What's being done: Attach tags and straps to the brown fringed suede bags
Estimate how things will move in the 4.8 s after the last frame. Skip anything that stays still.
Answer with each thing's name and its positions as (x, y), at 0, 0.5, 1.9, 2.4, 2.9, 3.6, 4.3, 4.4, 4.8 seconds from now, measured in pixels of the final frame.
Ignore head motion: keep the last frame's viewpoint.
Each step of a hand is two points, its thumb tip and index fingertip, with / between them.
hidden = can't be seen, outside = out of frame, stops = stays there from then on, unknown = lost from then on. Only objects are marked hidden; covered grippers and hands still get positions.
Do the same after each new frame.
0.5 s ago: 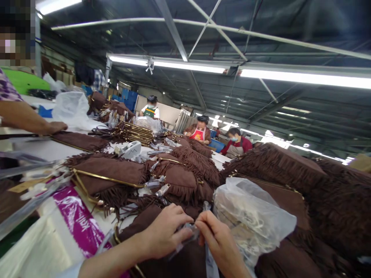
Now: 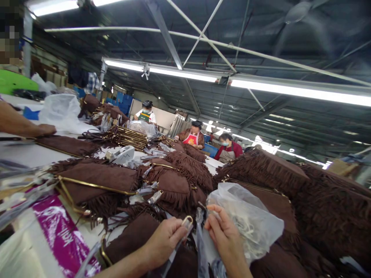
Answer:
plastic-wrapped coiled strap with gold clasps: (181, 236) (181, 247) (184, 259) (192, 230) (197, 242) (203, 275) outside outside outside
brown fringed suede bag: (142, 241) (142, 241) (142, 241) (142, 241) (142, 241) (142, 241) (142, 241) outside outside
left hand: (188, 227)/(182, 245) (179, 253)/(188, 249) (194, 249)/(189, 266) (186, 229)/(186, 242) (189, 249)/(194, 255) (203, 253)/(204, 263) outside outside (168, 244)/(163, 248)
right hand: (208, 214)/(206, 213) (193, 225)/(192, 236) (202, 218)/(199, 228) unknown

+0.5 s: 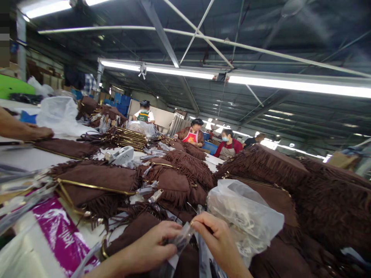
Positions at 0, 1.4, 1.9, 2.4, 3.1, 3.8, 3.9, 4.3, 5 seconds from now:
plastic-wrapped coiled strap with gold clasps: (181, 243) (184, 255) (191, 226) (197, 238) (203, 270) outside outside outside outside
brown fringed suede bag: (142, 238) (142, 238) (142, 238) (142, 238) (142, 238) (142, 238) outside (164, 275) (159, 257)
left hand: (180, 249)/(189, 245) (194, 245)/(189, 262) (186, 225)/(186, 238) (189, 245)/(195, 251) (204, 248)/(204, 258) outside/(182, 275) outside (169, 241)/(165, 245) outside
right hand: (193, 221)/(193, 232) (202, 215)/(199, 224) unknown

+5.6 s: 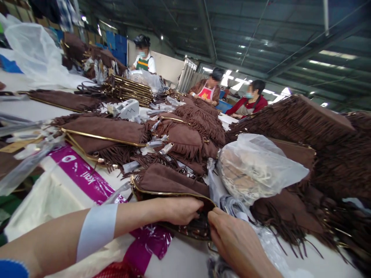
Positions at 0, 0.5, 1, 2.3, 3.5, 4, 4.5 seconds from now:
brown fringed suede bag: (173, 197) (174, 195) (170, 195) (165, 189) (165, 189) (178, 202) (176, 214)
left hand: (197, 216)/(200, 216) (195, 208)/(199, 213) (193, 209)/(200, 216) (202, 215)/(200, 214) (198, 214)/(198, 221) (158, 196)/(166, 191) (175, 192)/(170, 195)
right hand: (218, 223)/(212, 230) (217, 221)/(212, 227) (211, 218)/(206, 223) (212, 211)/(208, 218) (202, 212)/(202, 228) unknown

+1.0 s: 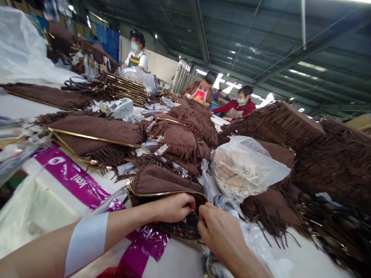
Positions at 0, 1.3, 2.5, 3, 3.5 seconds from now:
brown fringed suede bag: (167, 197) (162, 191) (162, 191) (175, 204) (174, 216)
left hand: (189, 210)/(196, 216) (198, 215)/(197, 215) (194, 215)/(195, 221) (155, 198)/(162, 193) (173, 194)/(168, 197)
right hand: (207, 217)/(202, 223) (208, 212)/(204, 218) (199, 213)/(198, 228) unknown

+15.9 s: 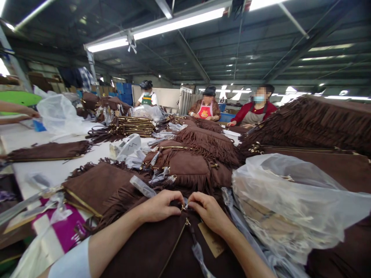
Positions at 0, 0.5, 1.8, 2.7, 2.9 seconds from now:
left hand: (181, 213)/(185, 210) (180, 212)/(184, 205) (178, 209)/(182, 203) (178, 207)/(179, 202) (179, 206)/(184, 207)
right hand: (190, 203)/(189, 209) (188, 205)/(187, 212) (185, 203)/(184, 210) (183, 203)/(183, 215) (182, 203)/(186, 214)

